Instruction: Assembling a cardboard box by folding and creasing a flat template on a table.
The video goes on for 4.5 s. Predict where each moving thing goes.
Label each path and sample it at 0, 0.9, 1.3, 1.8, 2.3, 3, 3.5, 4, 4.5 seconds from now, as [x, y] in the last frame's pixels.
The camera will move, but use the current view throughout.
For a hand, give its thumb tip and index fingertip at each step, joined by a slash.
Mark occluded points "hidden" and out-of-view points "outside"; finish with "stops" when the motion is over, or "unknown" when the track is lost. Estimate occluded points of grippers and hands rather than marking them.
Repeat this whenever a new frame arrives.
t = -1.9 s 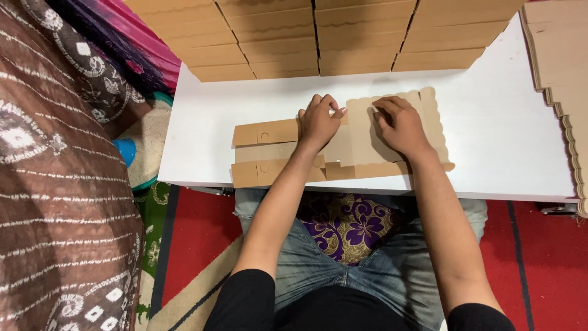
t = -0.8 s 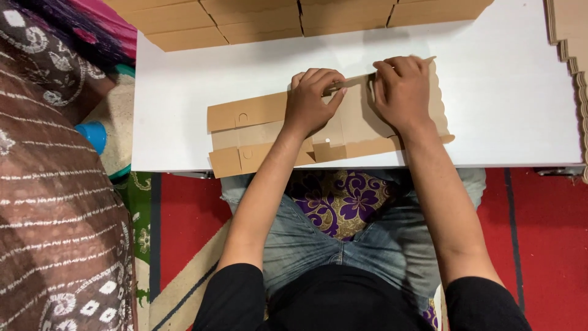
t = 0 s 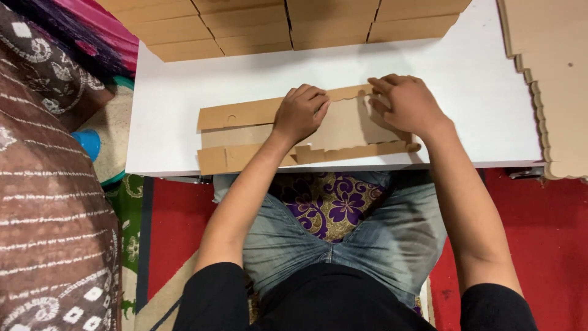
brown cardboard box template: [308, 128] [290, 127] [290, 125] [289, 128] [271, 129] [238, 138] [240, 135] [256, 139] [270, 142]
left hand: [327, 102]/[327, 102] [336, 91]/[312, 94] [333, 84]/[313, 92] [299, 94]/[291, 84] [296, 98]/[282, 99] [267, 111]/[235, 90] [268, 109]/[236, 88] [283, 112]/[250, 92] [294, 113]/[262, 96]
right hand: [376, 104]/[373, 83] [348, 90]/[366, 91] [341, 90]/[360, 90] [357, 89]/[368, 86] [361, 122]/[346, 113] [287, 132]/[281, 127] [298, 131]/[291, 125] [347, 152]/[340, 147] [317, 136]/[318, 131]

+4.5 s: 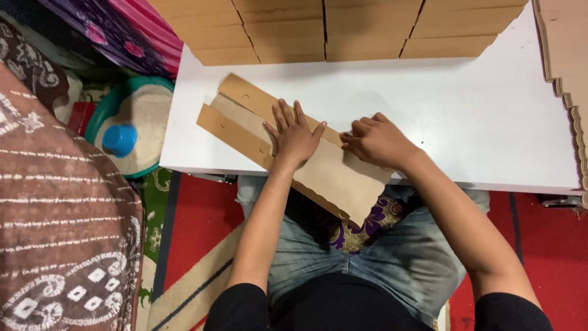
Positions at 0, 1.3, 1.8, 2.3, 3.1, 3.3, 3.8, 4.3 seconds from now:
right hand: [346, 146]/[346, 141] [389, 168]/[385, 161] [338, 143]/[336, 136] [354, 151]/[351, 144] [358, 153]/[359, 148] [337, 144]/[340, 138] [343, 148]/[345, 140] [388, 171]/[387, 164]

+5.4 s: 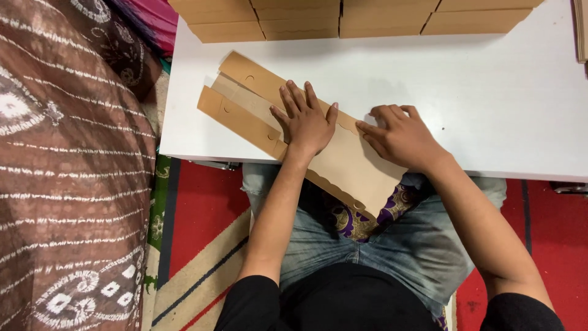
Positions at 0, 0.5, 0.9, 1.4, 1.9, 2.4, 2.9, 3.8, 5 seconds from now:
left hand: [336, 104]/[307, 86] [333, 104]/[307, 86] [335, 104]/[308, 87] [337, 105]/[309, 88] [337, 104]/[308, 87] [335, 102]/[306, 81] [334, 106]/[306, 87] [348, 108]/[306, 83] [337, 102]/[306, 81]
right hand: [368, 137]/[364, 126] [352, 129]/[350, 120] [389, 148]/[386, 140] [410, 160]/[405, 149] [384, 144]/[381, 136] [343, 124]/[341, 113] [390, 150]/[389, 145] [403, 157]/[395, 143] [381, 152]/[368, 124]

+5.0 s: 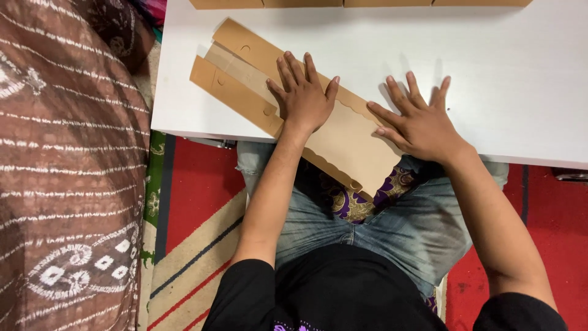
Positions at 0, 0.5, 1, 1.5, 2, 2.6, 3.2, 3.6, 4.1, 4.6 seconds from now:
brown cardboard box template: [300, 109] [308, 110] [305, 110] [302, 111] [303, 111] [304, 112] [302, 113] [305, 112] [312, 121] [338, 114]
left hand: [336, 77]/[305, 54] [355, 88]/[308, 55] [353, 89]/[308, 59] [338, 79]/[309, 61] [333, 80]/[307, 63] [342, 83]/[308, 61] [339, 83]/[308, 62] [340, 83]/[307, 63] [348, 85]/[315, 58] [358, 84]/[330, 58]
right hand: [381, 133]/[369, 103] [420, 157]/[410, 128] [403, 143]/[395, 127] [358, 126]/[357, 102] [405, 149]/[397, 130] [348, 118]/[352, 97] [369, 134]/[364, 108] [410, 158]/[403, 136] [427, 143]/[422, 121] [409, 100]/[419, 67]

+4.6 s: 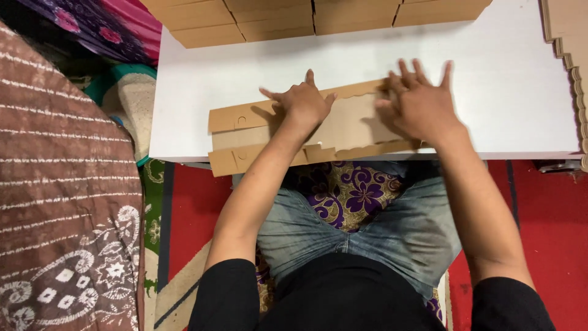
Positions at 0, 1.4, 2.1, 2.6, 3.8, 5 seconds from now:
brown cardboard box template: [319, 125] [309, 119] [314, 118] [311, 117] stops
left hand: [333, 96]/[306, 76] [330, 112]/[326, 89] [331, 113]/[326, 90] [329, 116]/[327, 87] [332, 111]/[325, 83] [324, 81]/[328, 75]
right hand: [382, 106]/[388, 76] [337, 101]/[340, 85] [403, 82]/[403, 72] [329, 108]/[330, 86] [406, 82]/[405, 65] [405, 99]/[397, 87]

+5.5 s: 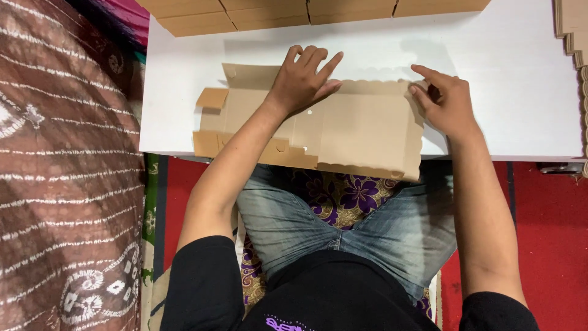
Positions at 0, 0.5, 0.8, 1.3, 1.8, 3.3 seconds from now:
brown cardboard box template: [309, 122] [309, 127] [292, 136] [310, 137] [317, 141] [308, 136]
left hand: [341, 81]/[339, 55] [254, 108]/[243, 108] [239, 105]/[220, 83] [287, 93]/[255, 61] [252, 72]/[237, 48] [234, 52]/[207, 45]
right hand: [414, 89]/[411, 69] [412, 93]/[408, 92] [396, 124]/[400, 125] [375, 132]/[367, 125] [288, 112]/[284, 104] [271, 88]/[263, 73]

